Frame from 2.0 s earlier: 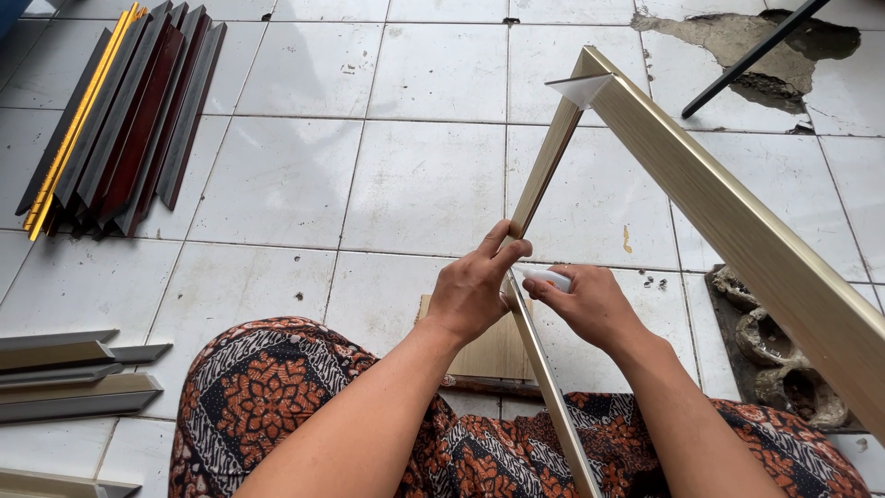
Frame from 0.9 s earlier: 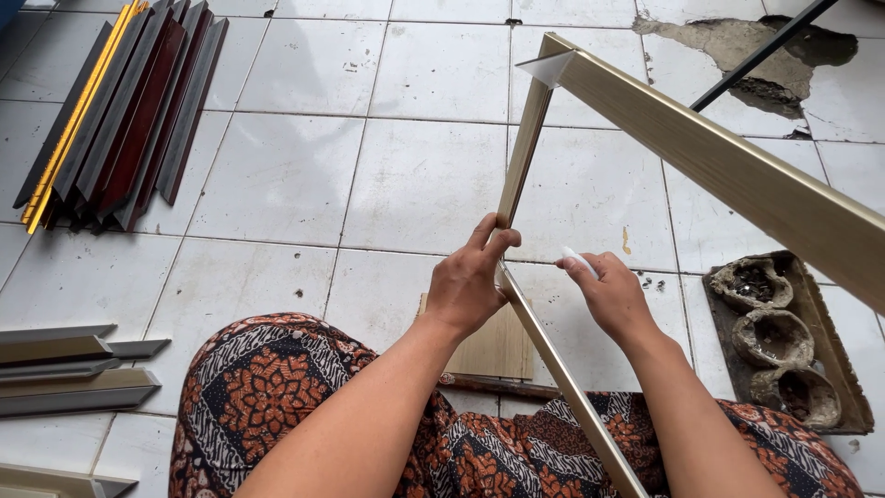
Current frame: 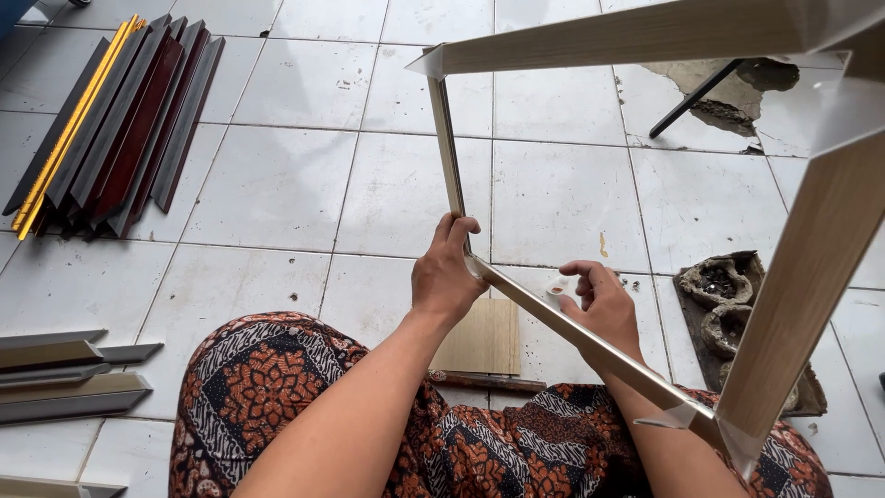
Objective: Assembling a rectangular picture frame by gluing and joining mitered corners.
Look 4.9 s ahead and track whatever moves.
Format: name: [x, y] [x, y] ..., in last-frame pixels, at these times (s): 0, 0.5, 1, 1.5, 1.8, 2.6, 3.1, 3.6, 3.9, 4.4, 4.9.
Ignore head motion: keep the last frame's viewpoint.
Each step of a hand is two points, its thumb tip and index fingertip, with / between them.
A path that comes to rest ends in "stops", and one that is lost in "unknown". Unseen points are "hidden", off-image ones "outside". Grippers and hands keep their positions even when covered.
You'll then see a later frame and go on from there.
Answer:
rectangular picture frame: [629, 221] [623, 122] [562, 188] [573, 167] [567, 180] [597, 203] [569, 205] [501, 194] [528, 190] [593, 159] [560, 136]
left hand: [479, 280]/[477, 234] [527, 246]/[479, 227] [502, 218]/[494, 239] [510, 230]/[498, 243] [504, 223]/[494, 236] [539, 253]/[536, 270] [477, 235]/[486, 242] [377, 212]/[404, 217] [395, 183]/[426, 193] [558, 260]/[544, 246] [433, 178]/[460, 191]
right hand: [561, 299]/[567, 273] [594, 264]/[579, 248] [607, 247]/[597, 261] [607, 249]/[583, 250] [603, 246]/[581, 248] [584, 249]/[579, 266] [642, 249]/[617, 238] [560, 272]/[536, 251] [644, 242]/[613, 246] [612, 236]/[593, 227] [589, 253]/[570, 224]

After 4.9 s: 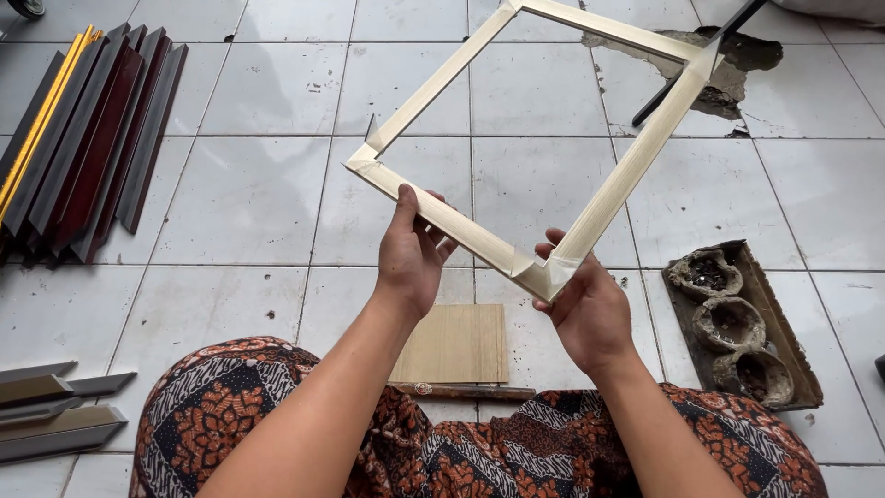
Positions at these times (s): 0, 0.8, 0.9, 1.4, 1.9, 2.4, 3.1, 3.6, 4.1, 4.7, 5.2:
rectangular picture frame: [536, 136] [610, 115] [609, 116] [616, 122] [628, 160] [636, 226] [631, 240] [631, 260] [630, 264] [627, 265] [623, 266]
small white glue bottle: [540, 293] [540, 293] [540, 293] [540, 293] [540, 293] [540, 293] [540, 293] [523, 296] [521, 296] [522, 294] [526, 291]
left hand: [400, 188]/[431, 200] [495, 222]/[476, 205] [493, 218]/[476, 201] [474, 216]/[451, 185] [492, 294]/[494, 203] [472, 284]/[476, 236] [466, 292]/[479, 247] [474, 304]/[496, 265] [478, 300]/[494, 267] [482, 303]/[498, 270] [483, 305]/[498, 270]
right hand: [574, 261]/[553, 228] [599, 238]/[586, 226] [601, 238]/[590, 227] [553, 263]/[541, 254] [529, 277]/[521, 255] [487, 311]/[488, 270] [546, 305]/[560, 274] [512, 304]/[515, 305] [510, 304]/[516, 301] [506, 298]/[516, 296] [505, 290]/[517, 294]

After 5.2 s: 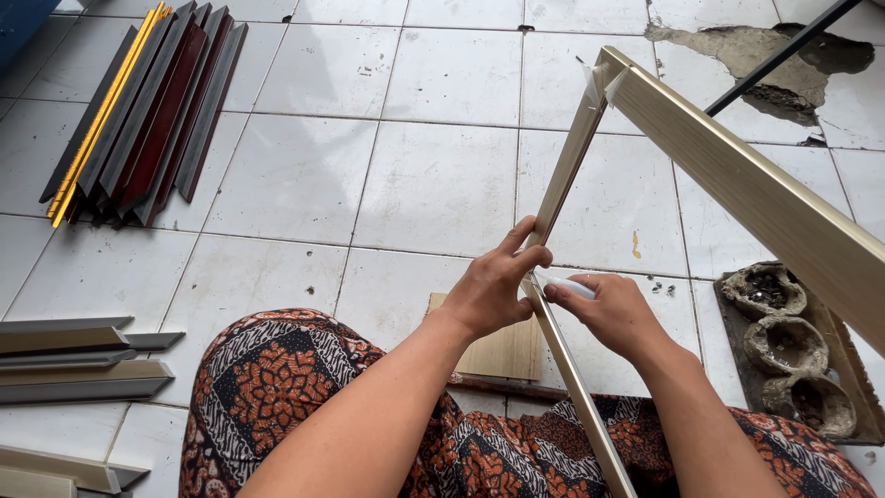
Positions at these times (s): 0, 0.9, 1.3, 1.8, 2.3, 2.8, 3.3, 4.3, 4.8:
rectangular picture frame: [678, 270] [676, 271] [674, 262] [685, 222] [649, 136] [650, 115] [616, 145] stops
small white glue bottle: [571, 288] [569, 289] [591, 280] [601, 295] [589, 295] stops
left hand: [524, 299]/[544, 265] [525, 301]/[545, 265] [521, 294]/[536, 258] [523, 282]/[520, 237] [521, 271]/[507, 230] [508, 202]/[477, 204] [501, 197]/[507, 218] [515, 196]/[514, 214] [516, 195]/[515, 212]
right hand: [549, 286]/[559, 291] [551, 284]/[558, 303] [574, 275]/[581, 282] [592, 310]/[591, 284] [571, 298]/[586, 252] [633, 248]/[599, 242] [634, 244]/[605, 242] [644, 240]/[613, 236] [647, 240]/[615, 236]

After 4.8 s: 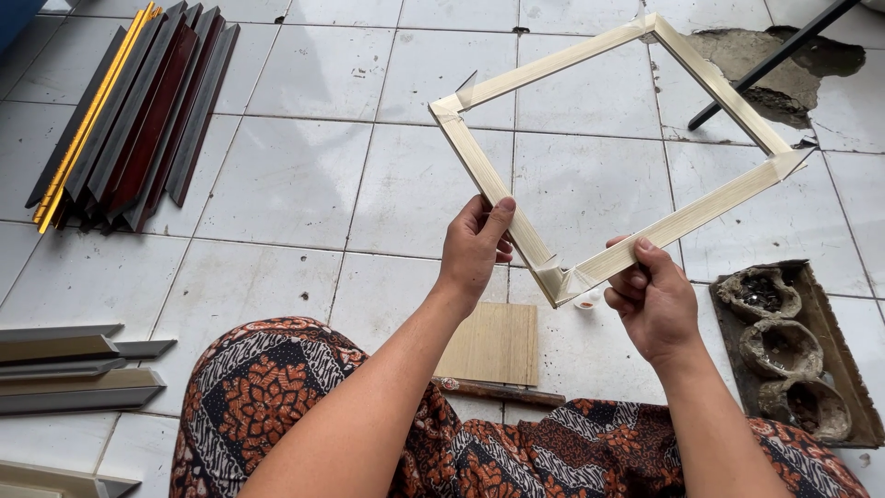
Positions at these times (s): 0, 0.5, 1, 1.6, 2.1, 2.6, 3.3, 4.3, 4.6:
rectangular picture frame: [613, 152] [620, 156] [621, 153] [622, 153] [637, 130] [638, 127] [631, 140] [669, 125] [523, 104]
left hand: [512, 199]/[511, 216] [569, 242]/[555, 250] [567, 253]/[544, 259] [556, 237]/[547, 250] [566, 251]/[546, 250] [567, 254]/[544, 252] [568, 250]/[546, 252] [556, 294]/[556, 244] [496, 226]/[493, 215]
right hand: [644, 244]/[612, 240] [644, 243]/[613, 238] [634, 246]/[604, 243] [640, 243]/[608, 241] [642, 242]/[608, 238] [642, 241]/[609, 239] [642, 241]/[609, 237] [542, 266]/[552, 248] [636, 282]/[628, 242]

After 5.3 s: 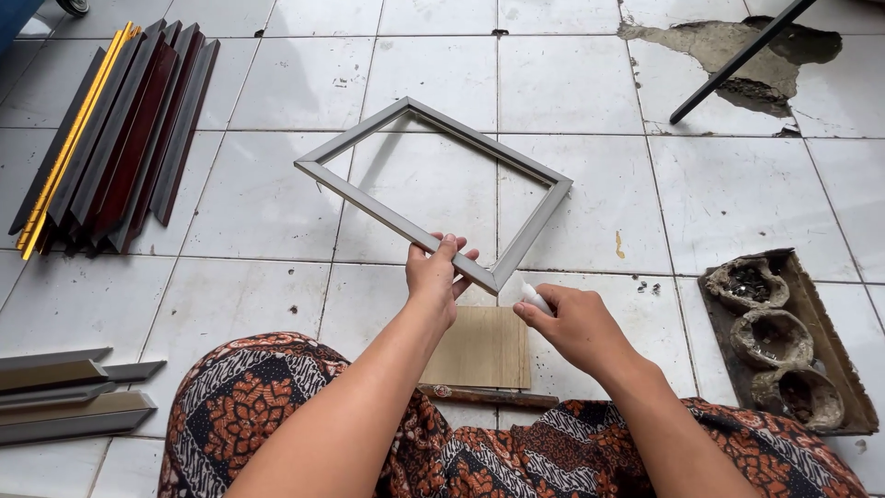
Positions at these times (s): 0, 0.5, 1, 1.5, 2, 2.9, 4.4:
rectangular picture frame: [440, 190] [443, 164] [443, 170] [444, 174] [444, 175] [445, 178] [449, 186]
small white glue bottle: [536, 299] [528, 302] [530, 300] [531, 298] [531, 297] [532, 297] [588, 288]
right hand: [525, 306]/[530, 314] [514, 308]/[524, 308] [514, 307]/[524, 303] [513, 301]/[525, 316] [517, 299]/[526, 321] [519, 298]/[527, 320] [596, 306]/[585, 272]

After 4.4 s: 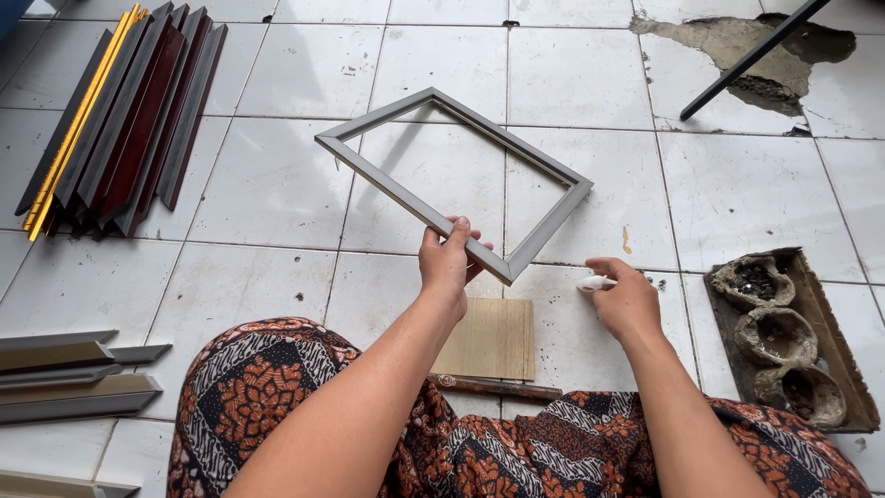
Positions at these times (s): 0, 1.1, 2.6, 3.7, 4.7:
rectangular picture frame: [458, 177] [574, 114] [511, 142] [491, 104] [450, 176]
small white glue bottle: [596, 284] hidden hidden [592, 284] [550, 293]
left hand: [462, 220]/[455, 220] [544, 225]/[548, 202] [428, 178]/[458, 184] [481, 185]/[488, 200] [453, 224]/[460, 235]
right hand: [602, 302]/[592, 267] [620, 228]/[590, 209] [587, 257]/[555, 240] [683, 226]/[645, 220] [537, 301]/[547, 309]

